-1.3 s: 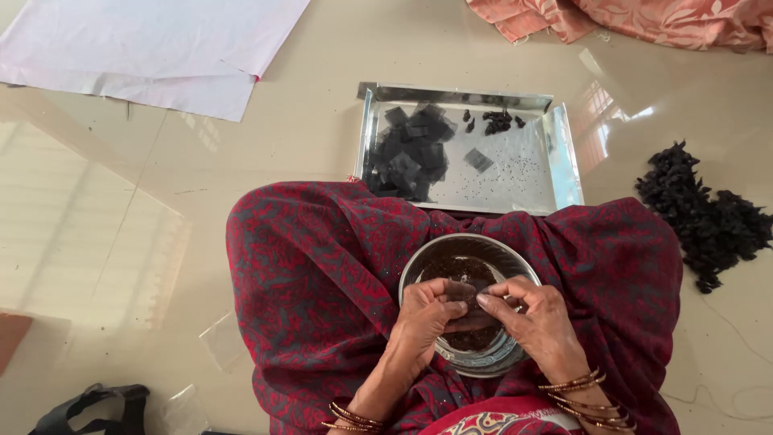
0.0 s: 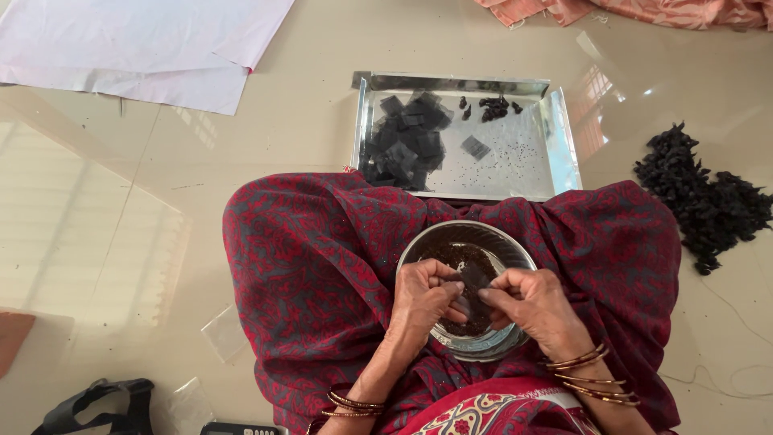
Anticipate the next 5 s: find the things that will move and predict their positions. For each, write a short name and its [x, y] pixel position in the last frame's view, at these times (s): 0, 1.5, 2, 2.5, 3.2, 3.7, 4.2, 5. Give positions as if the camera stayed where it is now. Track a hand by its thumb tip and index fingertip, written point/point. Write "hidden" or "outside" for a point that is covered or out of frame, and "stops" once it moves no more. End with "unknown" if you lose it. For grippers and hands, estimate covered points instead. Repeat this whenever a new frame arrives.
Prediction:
black mesh fabric piece: [471, 290] [476, 295] [476, 295] [469, 292] [473, 300] [469, 301] [474, 300] [475, 306]
left hand: [460, 282]/[461, 280] [450, 280]/[460, 276] [447, 288]/[460, 279] [461, 289]/[462, 285] [462, 297]/[466, 289] [459, 300]/[463, 289] [466, 305]/[467, 280] [470, 302]/[469, 298]
right hand: [485, 293]/[487, 299] [502, 289]/[492, 284] [503, 300]/[492, 285] [486, 292]/[479, 287] [482, 305]/[476, 291] stops

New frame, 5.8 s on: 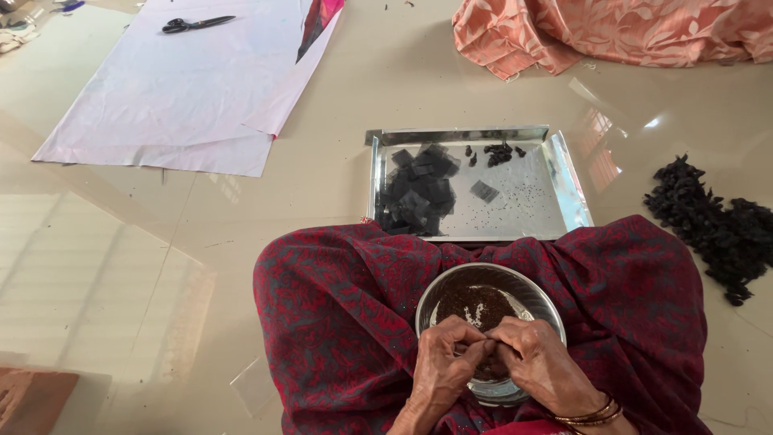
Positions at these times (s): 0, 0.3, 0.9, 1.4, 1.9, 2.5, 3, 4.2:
left hand: [488, 344]/[486, 344] [486, 340]/[483, 337] [485, 340]/[491, 336] [480, 344]/[482, 340] [475, 343]/[475, 340] [479, 351]/[478, 348] [471, 347]/[469, 345] [467, 346]/[467, 343]

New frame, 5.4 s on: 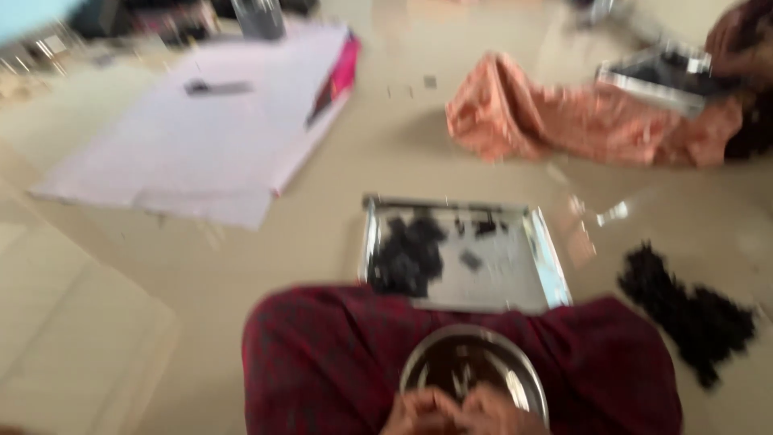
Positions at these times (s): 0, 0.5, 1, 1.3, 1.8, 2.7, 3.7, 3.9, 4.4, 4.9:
black mesh fabric piece: hidden [469, 426] [472, 434] [459, 421] outside hidden [475, 433] [472, 433] outside hidden
left hand: [434, 396]/[454, 414] [464, 426]/[464, 421] [463, 432]/[463, 425] [453, 418]/[458, 423] outside outside [468, 431]/[467, 429] [468, 428]/[466, 427] outside outside

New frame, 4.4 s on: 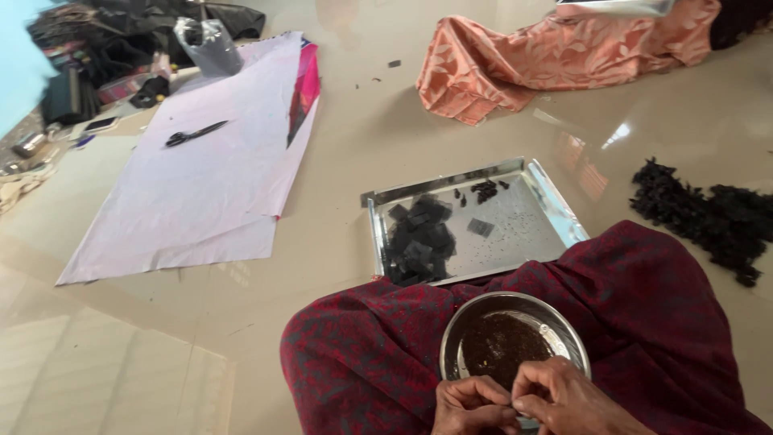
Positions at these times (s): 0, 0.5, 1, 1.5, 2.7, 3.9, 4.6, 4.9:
left hand: [506, 409]/[505, 402] [501, 403]/[497, 403] [515, 415]/[512, 404] [494, 404]/[495, 402] [517, 403]/[517, 396] [503, 404]/[502, 391] [502, 409]/[504, 407] [489, 408]/[494, 407]
right hand: [514, 402]/[526, 402] [510, 423]/[504, 404] [524, 412]/[534, 403] [513, 424]/[494, 386] [519, 395]/[530, 392] [513, 391]/[520, 390] [513, 414]/[501, 392] [503, 415]/[502, 397]

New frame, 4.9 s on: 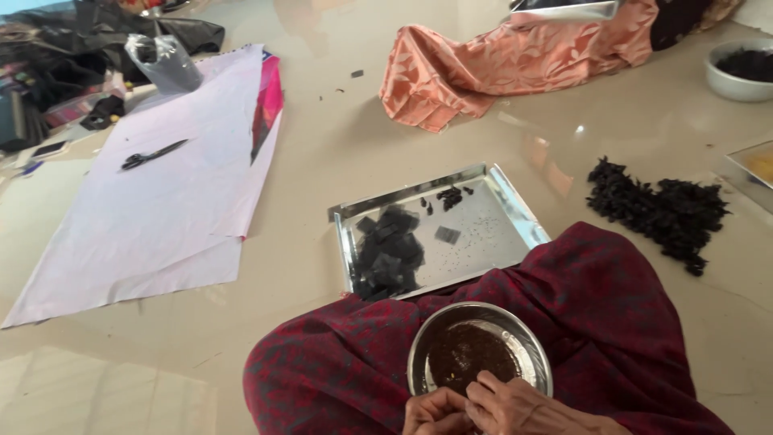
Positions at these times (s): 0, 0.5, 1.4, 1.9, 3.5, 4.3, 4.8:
black mesh fabric piece: hidden hidden hidden hidden hidden [457, 406] [443, 391]
left hand: [464, 414]/[469, 412] [481, 410]/[479, 403] [471, 415]/[468, 408] [474, 414]/[473, 412] [479, 409]/[475, 410] unknown
right hand: [478, 420]/[477, 401] [498, 404]/[505, 402] [483, 411]/[491, 402] [488, 412]/[496, 405] [481, 400]/[493, 409] [504, 409]/[481, 409] [472, 384]/[479, 385]

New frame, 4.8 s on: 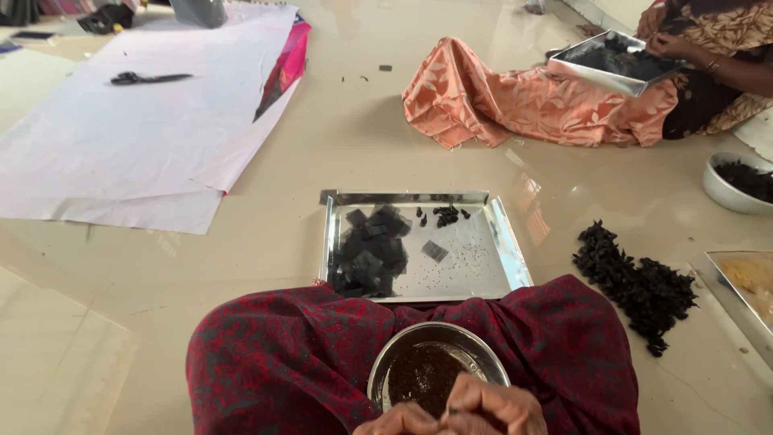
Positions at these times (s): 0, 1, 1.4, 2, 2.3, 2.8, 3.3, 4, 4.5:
black mesh fabric piece: [442, 425] [453, 227] [439, 222] [420, 224] stops
black mesh fabric piece: hidden hidden hidden hidden hidden [374, 292] [376, 276] [386, 270] [369, 259]
right hand: [452, 418]/[457, 421] [463, 231]/[467, 238] [451, 220]/[454, 228] [403, 248]/[405, 249] [373, 284]/[376, 283] [373, 289]/[379, 283] [378, 268]/[378, 267] [391, 261]/[390, 258] [390, 249]/[375, 256]

